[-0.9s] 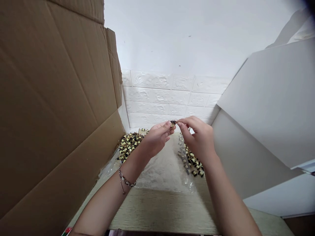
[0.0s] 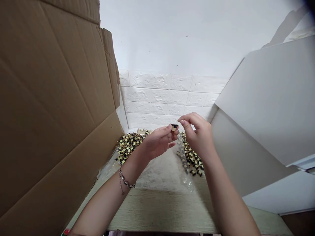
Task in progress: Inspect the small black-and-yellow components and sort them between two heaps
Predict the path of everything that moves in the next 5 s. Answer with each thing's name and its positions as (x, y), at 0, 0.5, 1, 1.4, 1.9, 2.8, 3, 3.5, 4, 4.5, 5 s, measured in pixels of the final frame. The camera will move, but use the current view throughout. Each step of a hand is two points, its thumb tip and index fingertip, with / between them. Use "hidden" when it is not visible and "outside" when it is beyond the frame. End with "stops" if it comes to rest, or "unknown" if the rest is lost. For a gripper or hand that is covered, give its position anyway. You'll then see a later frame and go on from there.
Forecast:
small black-and-yellow component: (174, 128) (171, 125) (170, 124) (171, 124) (172, 125) (170, 126) stops
left hand: (172, 125)/(177, 130) (169, 122)/(173, 128) (167, 122)/(172, 125) (168, 122)/(171, 125) (169, 123)/(172, 125) (172, 128)/(171, 125) (171, 128)/(171, 126) (170, 128)/(169, 125) (169, 126)/(170, 123) (170, 122)/(173, 124) (168, 123)/(171, 127)
right hand: (183, 121)/(179, 124) (179, 122)/(175, 125) (178, 123)/(175, 123) (178, 124)/(176, 125) (176, 125)/(173, 125) (176, 126)/(173, 115) (174, 127)/(171, 122) (174, 126)/(173, 128) (174, 125)/(172, 126) stops

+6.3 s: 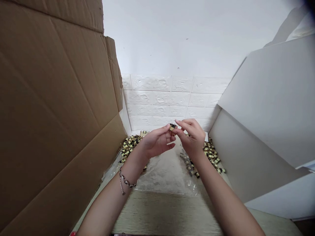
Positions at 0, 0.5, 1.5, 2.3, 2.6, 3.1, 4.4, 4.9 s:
left hand: (170, 125)/(174, 130) (169, 125)/(173, 129) (172, 127)/(177, 131) (177, 131)/(175, 120) (176, 130)/(176, 125) (174, 128)/(173, 123) (175, 131)/(173, 125) (175, 131)/(172, 126)
right hand: (175, 129)/(175, 121) (174, 128)/(172, 120) (176, 131)/(171, 127) (177, 121)/(176, 122) (174, 123)/(173, 123) (184, 120)/(173, 120) (178, 122)/(177, 124) (180, 121)/(179, 127)

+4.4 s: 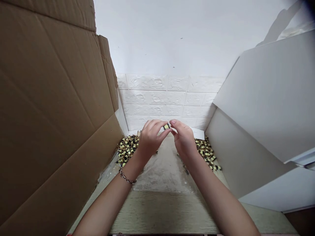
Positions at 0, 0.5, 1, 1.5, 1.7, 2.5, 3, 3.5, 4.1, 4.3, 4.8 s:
right hand: (173, 121)/(172, 123) (175, 120)/(174, 126) (181, 117)/(177, 115) (172, 121)/(170, 122) (172, 121)/(171, 123) (174, 121)/(174, 125) (176, 119)/(176, 122) (178, 117)/(175, 118) (170, 121)/(169, 125) stops

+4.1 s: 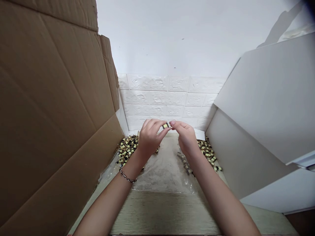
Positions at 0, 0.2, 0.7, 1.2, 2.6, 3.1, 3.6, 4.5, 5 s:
left hand: (169, 129)/(167, 124) (170, 129)/(167, 124) (170, 130)/(168, 125) (172, 131)/(169, 127) (167, 128)/(165, 130) (165, 123)/(167, 128) (166, 124)/(168, 129) (169, 131)/(168, 133) (170, 129)/(167, 125)
right hand: (171, 122)/(170, 125) (172, 122)/(170, 124) (172, 122)/(171, 126) (173, 123)/(172, 127) (167, 127)/(165, 128) (169, 127)/(167, 126) (169, 127)/(168, 126) (170, 131)/(168, 131) (177, 120)/(175, 128)

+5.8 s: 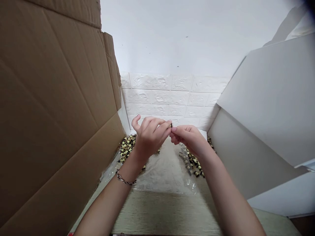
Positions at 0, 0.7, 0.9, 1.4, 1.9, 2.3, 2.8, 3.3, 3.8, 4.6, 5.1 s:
small black-and-yellow component: (170, 125) (172, 126) (172, 127) (172, 126) (171, 126) (171, 125) (172, 128) (173, 131) (171, 131) (171, 129) (171, 127)
left hand: (169, 128)/(170, 125) (169, 130)/(173, 126) (170, 131)/(173, 125) (172, 129)/(171, 124) (174, 129)/(172, 124) (176, 129)/(174, 125) (171, 124)/(176, 129) (173, 128)/(176, 135) (171, 127)/(175, 133) (168, 123)/(173, 129) (168, 122)/(173, 126)
right hand: (172, 128)/(171, 138) (174, 129)/(171, 139) (173, 130)/(170, 139) (175, 132)/(174, 139) (180, 130)/(181, 138) (179, 129)/(181, 137) (181, 128)/(182, 134) (181, 126)/(182, 132) (175, 129)/(175, 134) (177, 130)/(178, 137) (179, 125)/(178, 127)

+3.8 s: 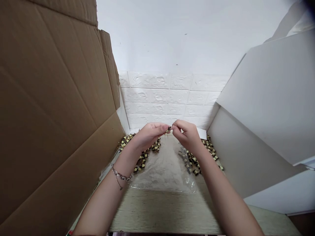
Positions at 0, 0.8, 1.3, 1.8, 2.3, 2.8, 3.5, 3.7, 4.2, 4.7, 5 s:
small black-and-yellow component: (169, 130) (169, 128) (169, 126) (169, 125) (168, 127) (168, 128) (167, 124) (166, 123) stops
left hand: (169, 126)/(173, 131) (166, 122)/(171, 128) (167, 121)/(171, 125) (168, 121)/(171, 125) (169, 124)/(171, 129) (168, 124)/(173, 128) (170, 127)/(169, 121) (169, 127)/(169, 121) (170, 127)/(169, 121) stops
right hand: (174, 128)/(173, 133) (175, 129)/(177, 136) (177, 124)/(176, 125) (175, 125)/(171, 124) (173, 127)/(170, 127) (172, 127)/(169, 128) (170, 126)/(168, 126) (172, 125)/(170, 128) (170, 126)/(168, 127) (173, 124)/(173, 129) (178, 123)/(177, 127)

